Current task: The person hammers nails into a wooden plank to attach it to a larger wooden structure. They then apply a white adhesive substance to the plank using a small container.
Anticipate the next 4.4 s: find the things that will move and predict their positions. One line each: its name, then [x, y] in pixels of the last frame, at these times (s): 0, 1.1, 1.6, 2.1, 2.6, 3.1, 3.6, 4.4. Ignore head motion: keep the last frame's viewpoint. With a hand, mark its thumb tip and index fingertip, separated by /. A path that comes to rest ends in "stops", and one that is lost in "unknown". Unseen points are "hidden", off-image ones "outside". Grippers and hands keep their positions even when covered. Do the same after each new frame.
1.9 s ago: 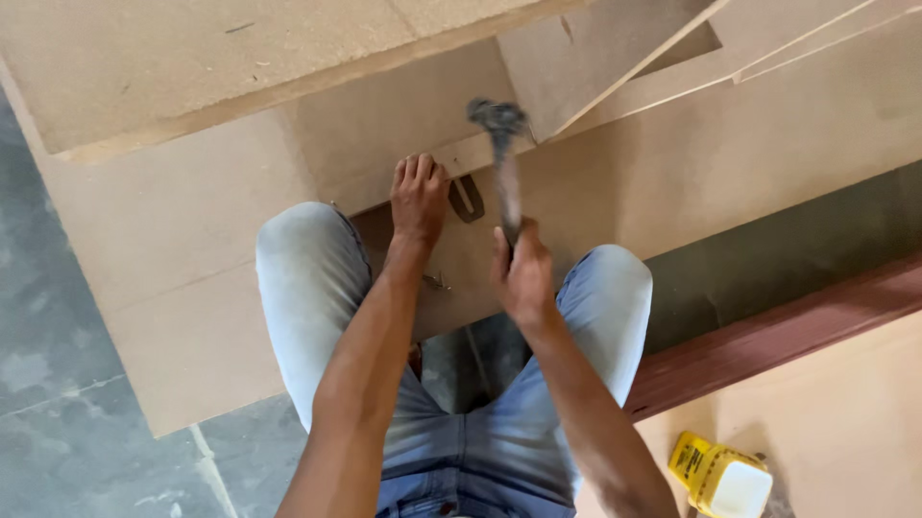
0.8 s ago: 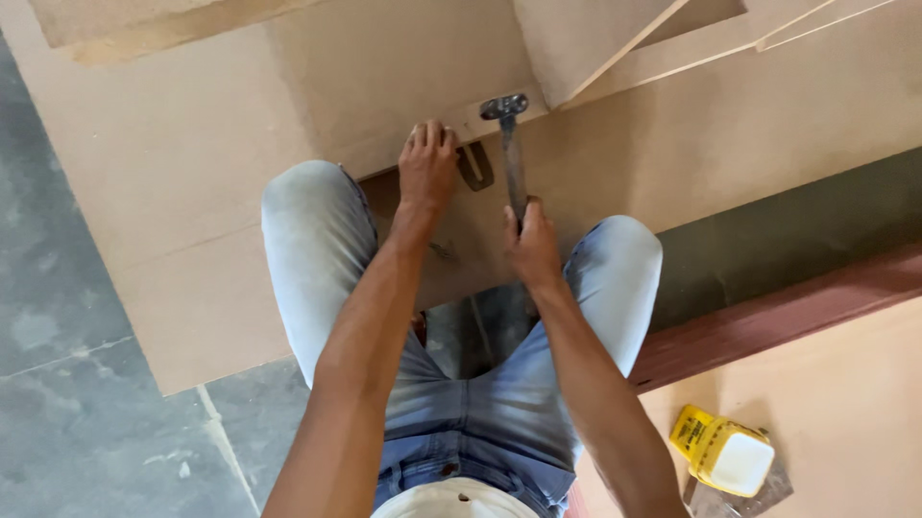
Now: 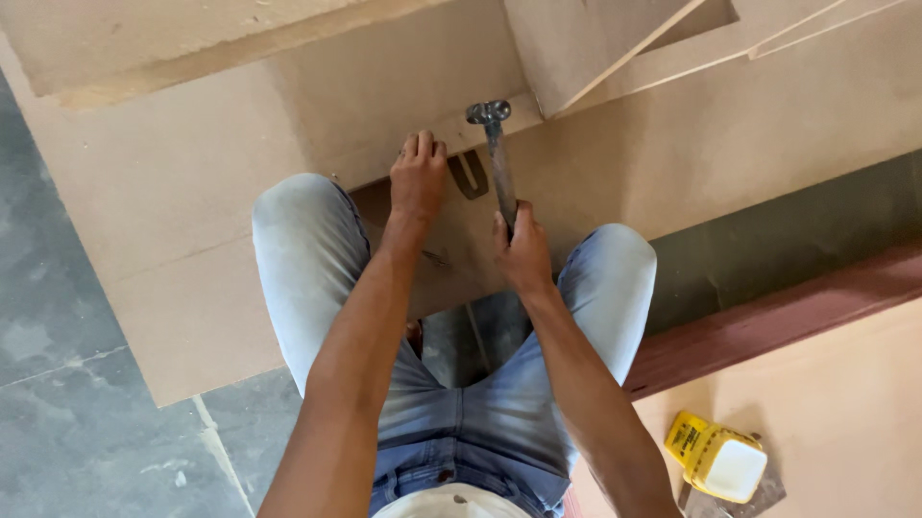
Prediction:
ball-peen hammer: [501, 173] [522, 201] [522, 201] [522, 201] [542, 195] [502, 162] [553, 168] [547, 173]
dark U-shaped metal piece: [468, 173] [462, 163] [449, 181] [462, 184] [470, 181] stops
large wooden panel structure: [498, 55] hidden hidden [470, 61] [502, 49] stops
right hand: [498, 214]/[509, 207] [444, 179]/[470, 158] [442, 204]/[466, 184] [463, 206]/[496, 181] [523, 207]/[526, 204] [497, 204]/[505, 200] [532, 205]/[538, 206] [519, 202]/[531, 200]

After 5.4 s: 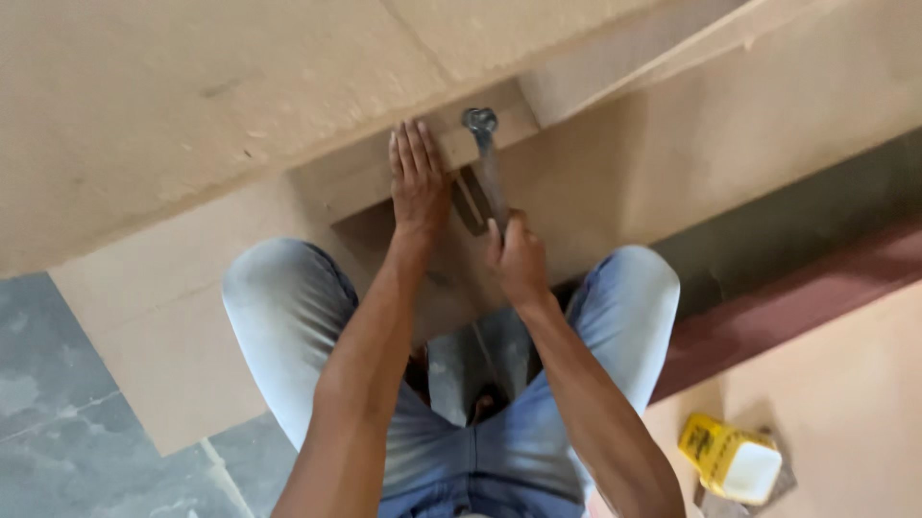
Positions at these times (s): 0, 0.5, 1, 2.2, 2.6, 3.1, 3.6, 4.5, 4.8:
ball-peen hammer: [491, 178] [499, 170] [516, 180] [551, 230] [532, 222] stops
grey-brown rectangular slab: [766, 498] [766, 498] [766, 498] [766, 498] [766, 498] [766, 498] [766, 498] [705, 464] [697, 413]
left hand: [457, 160]/[424, 115] [457, 153]/[425, 110] [458, 150]/[425, 105] [462, 158]/[429, 111] [515, 126]/[501, 77] [541, 121]/[509, 74] [553, 178]/[533, 151] [502, 229]/[504, 244] [500, 231]/[504, 238]
right hand: [495, 213]/[507, 209] [490, 216]/[500, 218] [505, 220]/[516, 216] [535, 238]/[524, 247] [545, 243]/[558, 238] [550, 241]/[551, 230] [663, 312]/[667, 295] [703, 473]/[711, 471] [674, 459]/[722, 419]

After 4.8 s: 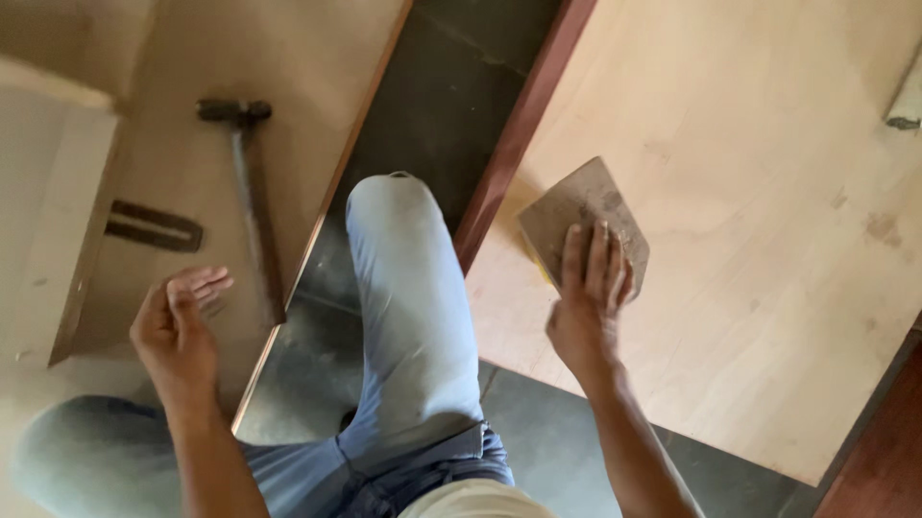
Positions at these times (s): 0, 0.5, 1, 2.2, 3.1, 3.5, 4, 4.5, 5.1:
ball-peen hammer: [255, 204] [255, 204] [255, 204] [255, 204] [268, 182] [197, 242] [44, 330] [35, 321] [71, 310]
dark U-shaped metal piece: [154, 227] [154, 227] [164, 273] [167, 290] [155, 274] stops
grey-brown rectangular slab: [582, 230] [637, 161] [588, 260] stops
large wooden panel structure: [46, 108] [46, 108] [46, 108] outside outside stops
left hand: [178, 283]/[206, 275] [149, 358]/[161, 348] [29, 427]/[49, 406] outside [92, 260]/outside [88, 271]/outside [69, 292]/outside [71, 283]/outside [35, 309]/outside
right hand: [578, 302]/[589, 234] [587, 192]/[645, 134] [178, 305]/[153, 274] [164, 320]/[133, 292] [261, 208]/[277, 161] [200, 255]/[204, 242] [121, 350]/[118, 324] [111, 352]/[115, 329] [132, 321]/[134, 299]

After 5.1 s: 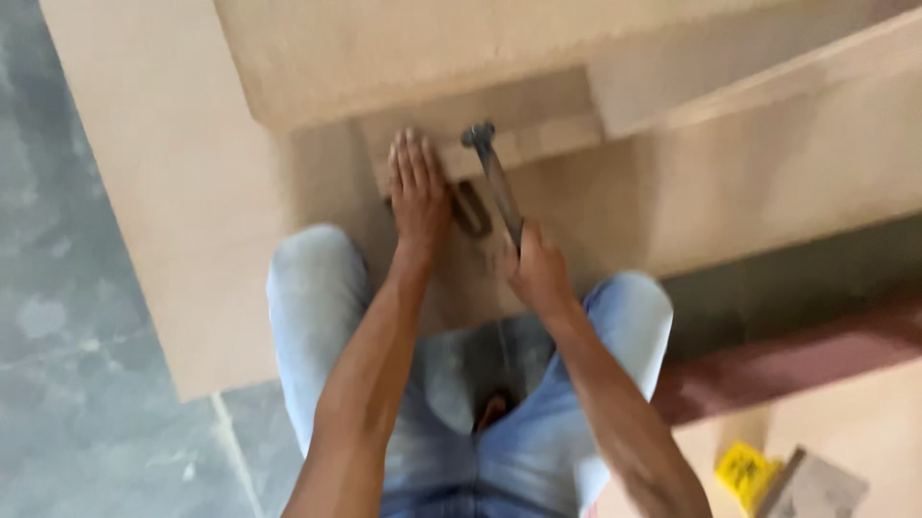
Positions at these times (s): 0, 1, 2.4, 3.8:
ball-peen hammer: [500, 190] [531, 221] [513, 230] [493, 206]
left hand: [437, 154]/[422, 126] [434, 181]/[428, 142] [421, 231]/[424, 187] [421, 222]/[425, 177]
right hand: [506, 228]/[519, 219] [513, 249]/[515, 257] [497, 271]/[511, 258] [500, 241]/[515, 231]

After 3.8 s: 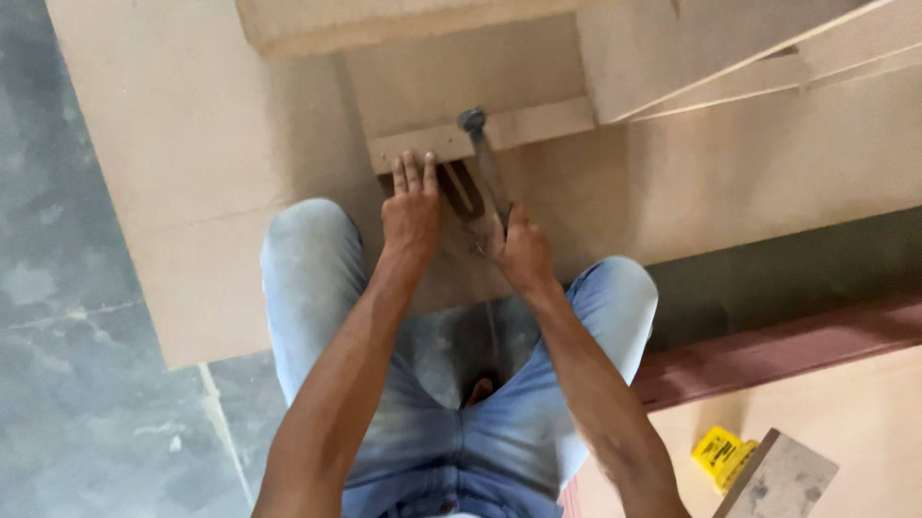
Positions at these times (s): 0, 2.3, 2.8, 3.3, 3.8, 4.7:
ball-peen hammer: [491, 178] [566, 231] [507, 243] [456, 176] [450, 188] [451, 220]
right hand: [497, 215]/[512, 206] [544, 241]/[551, 236] [482, 279]/[500, 256] [477, 221]/[467, 154] [466, 241]/[475, 202] [457, 259]/[471, 238]

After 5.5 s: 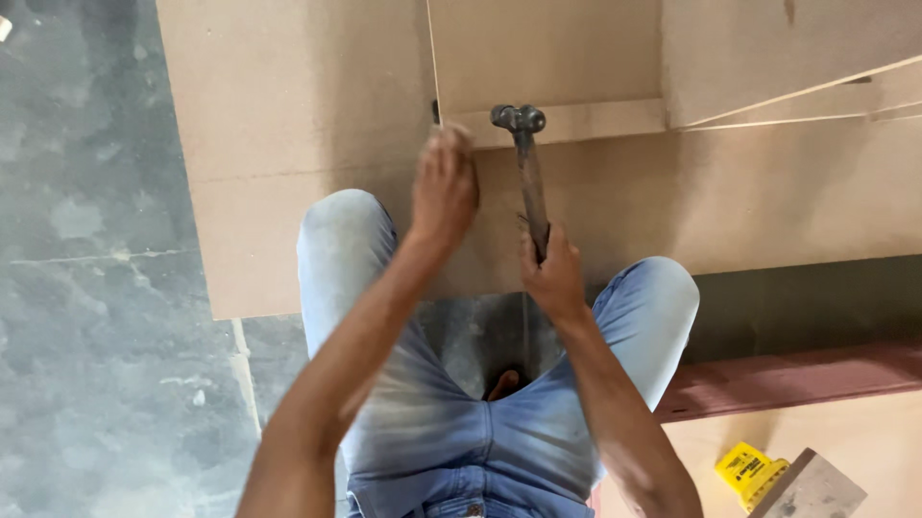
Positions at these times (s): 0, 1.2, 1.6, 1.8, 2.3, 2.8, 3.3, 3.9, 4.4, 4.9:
ball-peen hammer: [532, 187] [510, 167] [541, 200] [498, 181] [506, 176] [546, 228] [582, 216] [622, 231] [639, 215] [634, 218]
left hand: [457, 179]/[459, 134] [523, 197]/[509, 151] [521, 198]/[505, 159] [515, 197]/[509, 148] [516, 197]/[510, 146] [521, 195]/[518, 146] [493, 177]/[507, 128] [485, 157]/[498, 108] [591, 137]/[620, 92] [666, 134]/[672, 77]
right hand: [523, 236]/[535, 226] [524, 220]/[536, 201] [525, 221]/[534, 201] [519, 221]/[530, 201] [513, 223]/[527, 204] [520, 235]/[526, 216] [556, 242]/[556, 247] [600, 231]/[591, 241] [613, 222]/[600, 233] [610, 223]/[599, 231]

